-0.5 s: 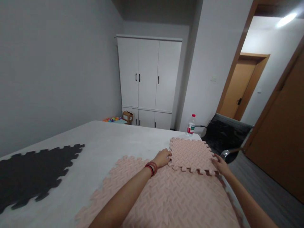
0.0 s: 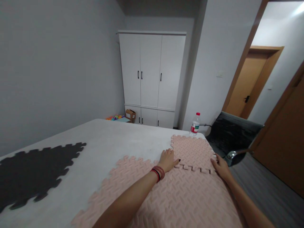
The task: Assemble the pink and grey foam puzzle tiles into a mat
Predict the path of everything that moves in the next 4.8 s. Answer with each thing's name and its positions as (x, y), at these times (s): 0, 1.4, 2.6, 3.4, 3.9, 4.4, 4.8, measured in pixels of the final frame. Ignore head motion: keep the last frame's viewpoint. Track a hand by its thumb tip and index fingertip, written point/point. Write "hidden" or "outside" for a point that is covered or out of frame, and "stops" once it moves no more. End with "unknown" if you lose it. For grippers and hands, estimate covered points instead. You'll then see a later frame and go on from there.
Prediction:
dark grey foam puzzle tile: (34, 171) (34, 171) (104, 129) (152, 148) (152, 146) stops
left hand: (179, 160)/(174, 154) (94, 165)/(93, 163) (66, 154)/(72, 147) (132, 151)/(132, 148) (137, 151)/(133, 146) (140, 156)/(137, 145) (140, 158)/(138, 146)
right hand: (212, 159)/(214, 154) (181, 168)/(181, 159) (176, 154)/(177, 156) (167, 149)/(169, 143) (164, 148)/(168, 144) (160, 151)/(168, 145) (166, 139)/(168, 134)

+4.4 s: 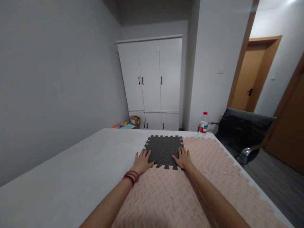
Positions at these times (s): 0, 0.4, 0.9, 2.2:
right hand: (173, 156)/(180, 149) (177, 142)/(178, 137) (178, 142)/(180, 139) (164, 167)/(168, 154)

